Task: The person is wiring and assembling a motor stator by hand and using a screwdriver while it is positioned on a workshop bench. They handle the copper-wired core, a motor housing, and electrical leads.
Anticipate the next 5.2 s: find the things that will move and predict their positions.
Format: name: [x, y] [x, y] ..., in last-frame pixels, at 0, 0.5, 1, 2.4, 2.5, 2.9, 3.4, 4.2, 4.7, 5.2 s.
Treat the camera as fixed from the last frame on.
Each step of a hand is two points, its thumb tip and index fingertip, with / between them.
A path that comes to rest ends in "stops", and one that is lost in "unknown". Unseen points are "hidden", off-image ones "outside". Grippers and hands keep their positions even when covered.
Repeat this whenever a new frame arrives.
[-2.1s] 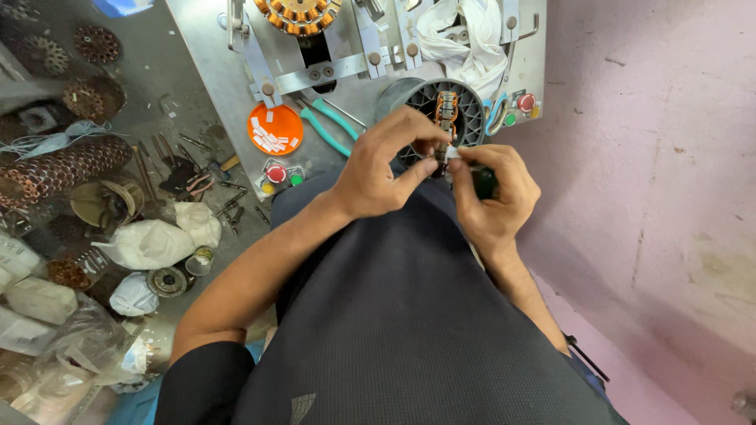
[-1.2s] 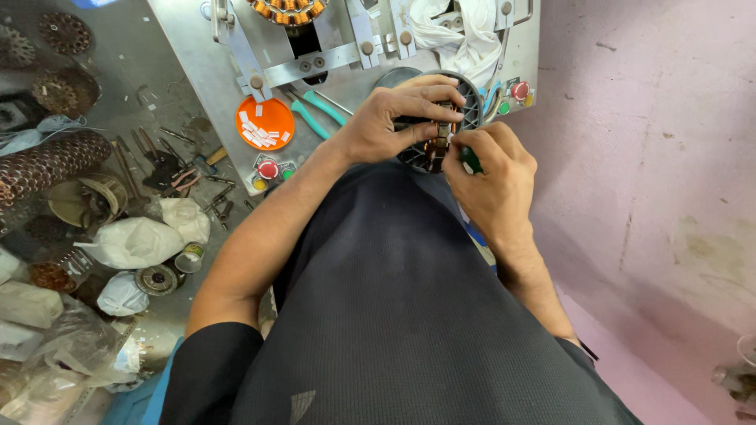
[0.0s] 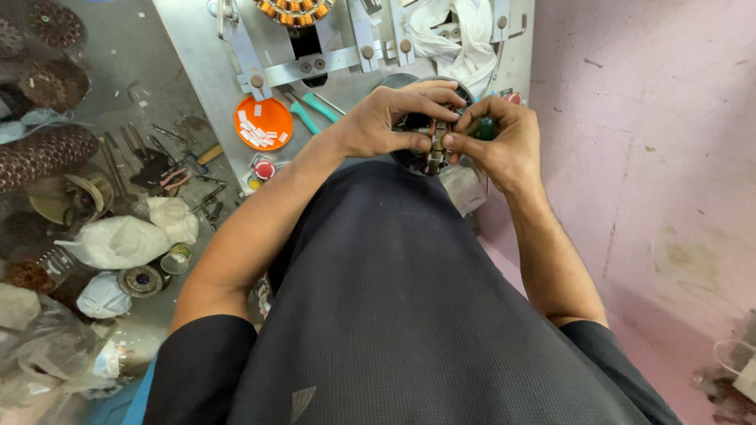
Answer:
green-handled screwdriver: [484, 130] [483, 129] [527, 129] [473, 115] [466, 115] [520, 163] [518, 174] [521, 142] [528, 109] [579, 139]
copper-wound stator with shaft and loose leads: [437, 139] [442, 138] [440, 135] [435, 130] [435, 131] [450, 135] [467, 133] [466, 129] [472, 131] [456, 129]
left hand: [429, 156]/[454, 116] [433, 166]/[458, 119] [414, 124]/[454, 115] [421, 128]/[454, 106] [432, 141]/[462, 98] [453, 180]/[471, 79] [458, 167]/[486, 87] [448, 137]/[466, 113] [458, 135]/[476, 115] [334, 115]/[332, 95]
right hand: [446, 134]/[461, 127] [445, 138]/[465, 128] [545, 117]/[570, 101] [456, 119]/[487, 91] [451, 121]/[474, 91] [495, 154]/[562, 152] [492, 157]/[560, 173] [497, 139]/[551, 136] [507, 116]/[556, 95] [569, 111]/[599, 110]

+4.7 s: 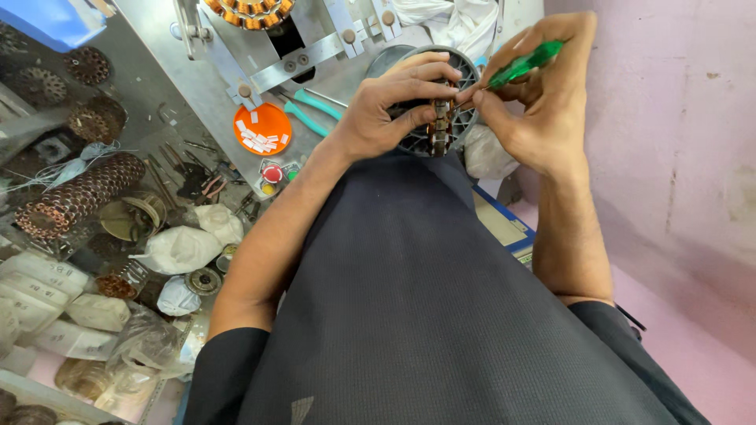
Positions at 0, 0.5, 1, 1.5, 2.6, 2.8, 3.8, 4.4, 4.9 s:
green-handled screwdriver: [506, 77] [568, 103] [496, 103] [491, 102] [396, 167] [398, 169] [461, 172] [470, 154] [454, 141]
copper-wound stator with shaft and loose leads: [441, 116] [419, 118] stops
small white insulation strip: hidden hidden hidden hidden [348, 162] [352, 163] [424, 154] [441, 123] [435, 115]
left hand: [437, 118]/[450, 92] [307, 117]/[300, 97] [263, 127]/[253, 122] [262, 129]/[251, 131] [342, 169]/[332, 162] [346, 166]/[339, 162] [419, 156]/[417, 144] [423, 127]/[444, 95] [424, 119]/[440, 97]
right hand: [485, 87]/[533, 56] [553, 72]/[589, 65] [472, 95]/[478, 84] [465, 92]/[472, 79] [358, 161]/[354, 150] [364, 159]/[359, 152] [429, 152]/[439, 148] [444, 127]/[454, 124] [438, 128]/[441, 119]

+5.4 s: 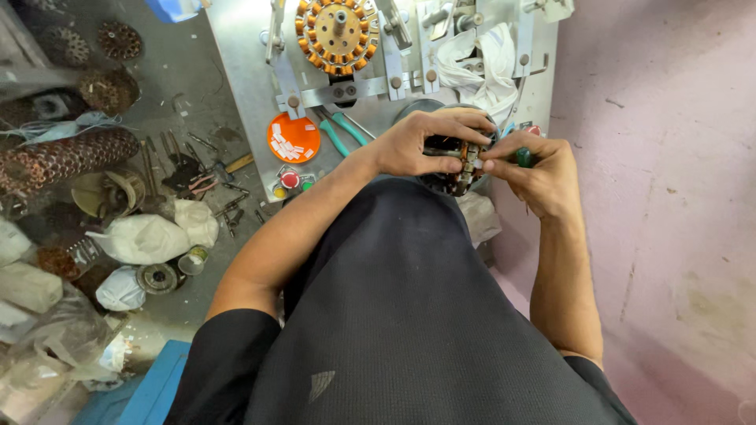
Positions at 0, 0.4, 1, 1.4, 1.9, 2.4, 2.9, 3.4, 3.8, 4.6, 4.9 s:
green-handled screwdriver: [522, 159] [510, 153] [509, 167] [522, 177] [523, 182] [531, 191] [554, 193] [535, 205] [528, 186] [547, 146] [608, 177]
copper-wound stator with shaft and loose leads: [467, 161] [461, 164] [461, 160] [461, 160] [461, 160] [461, 160] [478, 160] [488, 154] [489, 155] [498, 147] [481, 141]
copper-wound stator with golden face: [337, 33] [337, 33] [337, 33] [327, 7] [329, 10] [323, 12] [339, 4] stops
left hand: [459, 169]/[482, 140] [454, 177]/[479, 144] [370, 89]/[304, 54] [371, 25]/outside [372, 25]/[276, 7] [362, 35]/[272, 10] [479, 211]/[501, 106] [476, 187]/[507, 124] [474, 159]/[497, 134] [486, 148]/[506, 129] [427, 124]/[419, 106]
right hand: [482, 163]/[488, 156] [472, 167]/[479, 156] [479, 159]/[495, 135] [500, 156]/[515, 138] [515, 164]/[538, 138] [546, 187]/[570, 173] [531, 184]/[609, 193] [508, 188]/[567, 216] [505, 173]/[550, 193] [519, 145]/[575, 129] [574, 154]/[633, 173]

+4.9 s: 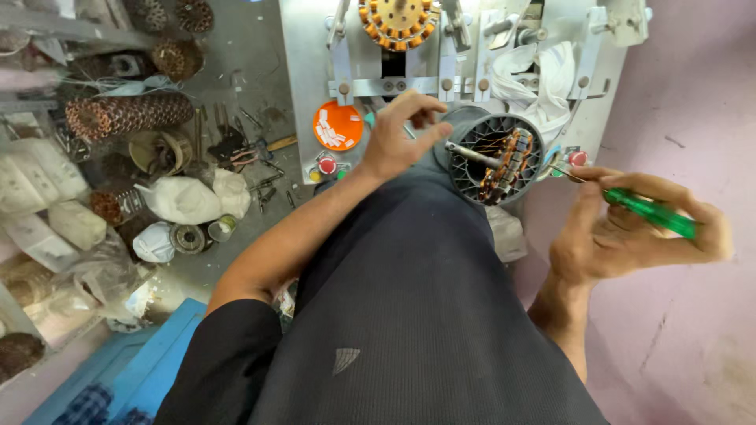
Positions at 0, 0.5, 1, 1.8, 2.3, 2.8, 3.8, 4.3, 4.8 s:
green-handled screwdriver: [626, 199] [476, 180] [447, 184] [447, 190] [446, 194] [493, 179] [498, 189] [513, 207] [525, 212]
small white insulation strip: hidden hidden hidden hidden [349, 129] [451, 155] [468, 175] [478, 187] [497, 182]
left hand: [448, 129]/[441, 111] [326, 125]/[325, 120] [328, 134]/[328, 126] [335, 133]/[332, 122] [350, 132]/[341, 130] [440, 168]/[442, 154] [461, 182]/[464, 170] [469, 191]/[472, 179] [487, 186]/[497, 171]
right hand: [592, 173]/[652, 197] [453, 167]/[471, 139] [431, 170]/[418, 146] [426, 173]/[411, 149] [420, 182]/[410, 158] [455, 165]/[463, 155] [474, 176]/[477, 171] [477, 193]/[490, 179] [501, 183]/[513, 179]

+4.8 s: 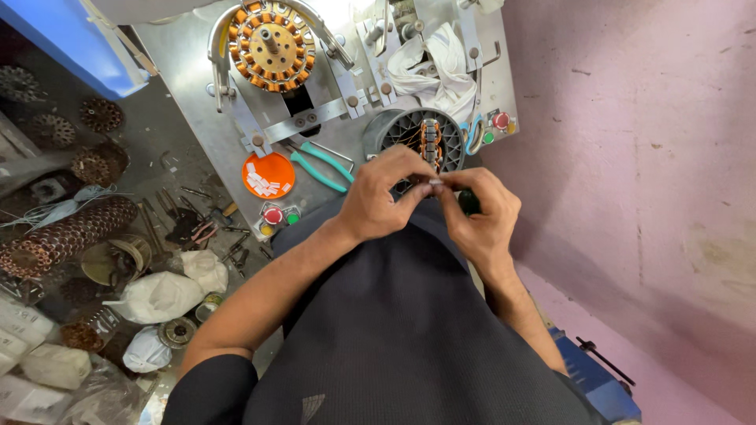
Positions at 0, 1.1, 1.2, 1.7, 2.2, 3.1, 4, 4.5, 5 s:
green-handled screwdriver: [468, 202] [454, 180] [458, 173] [488, 151] [481, 141] [501, 191] [498, 179] [484, 153] [519, 156]
copper-wound stator with shaft and loose leads: [430, 148] [430, 154] [430, 153] [433, 157] [429, 153] [442, 161] [442, 175] [441, 170] [413, 165]
small white insulation strip: [435, 182] [444, 148] hidden hidden hidden hidden hidden hidden hidden
left hand: [428, 188]/[430, 173] [430, 158]/[444, 138] [429, 156]/[443, 136] [431, 173]/[449, 142] [428, 170]/[445, 131] [434, 192]/[451, 131] [428, 170]/[442, 120] [432, 168]/[437, 113] [290, 175]/[284, 167]
right hand: [439, 182]/[447, 176] [443, 164]/[444, 155] [445, 165]/[446, 153] [453, 164]/[457, 155] [443, 158]/[456, 149] [482, 184]/[548, 181] [477, 172]/[530, 171] [463, 154]/[501, 128] [520, 134]/[541, 118]

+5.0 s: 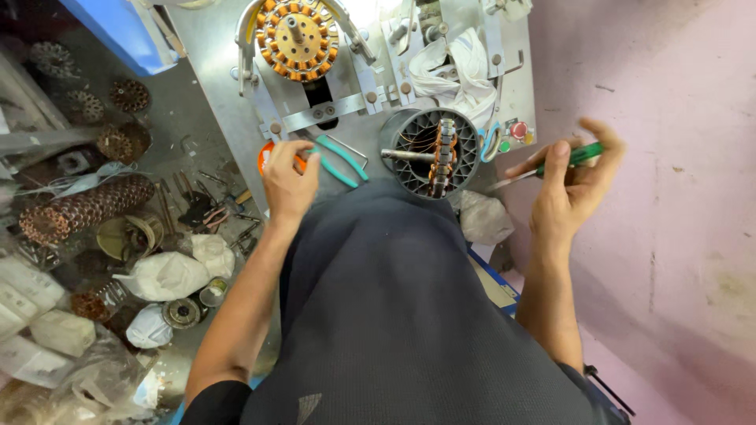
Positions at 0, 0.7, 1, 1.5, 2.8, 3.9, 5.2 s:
green-handled screwdriver: [552, 165] [561, 366] [534, 358] [443, 199] [477, 209] [497, 206] [491, 212]
copper-wound stator with golden face: [297, 39] [297, 39] [297, 39] [297, 39] [297, 39] [297, 39] [324, 47]
small white insulation strip: hidden hidden hidden [321, 145] [432, 185] [472, 170] [469, 177]
left hand: [316, 156]/[310, 146] [286, 159]/[278, 150] [285, 159]/[276, 154] [318, 148]/[313, 138] [423, 191]/[423, 178] [386, 131]/[375, 106] [349, 79]/[298, 45]
right hand: [556, 142]/[580, 129] [597, 395]/[605, 379] [639, 417]/[641, 421] [405, 193]/[404, 170] [437, 190]/[444, 177] [473, 174]/[481, 171] [471, 180]/[476, 178]

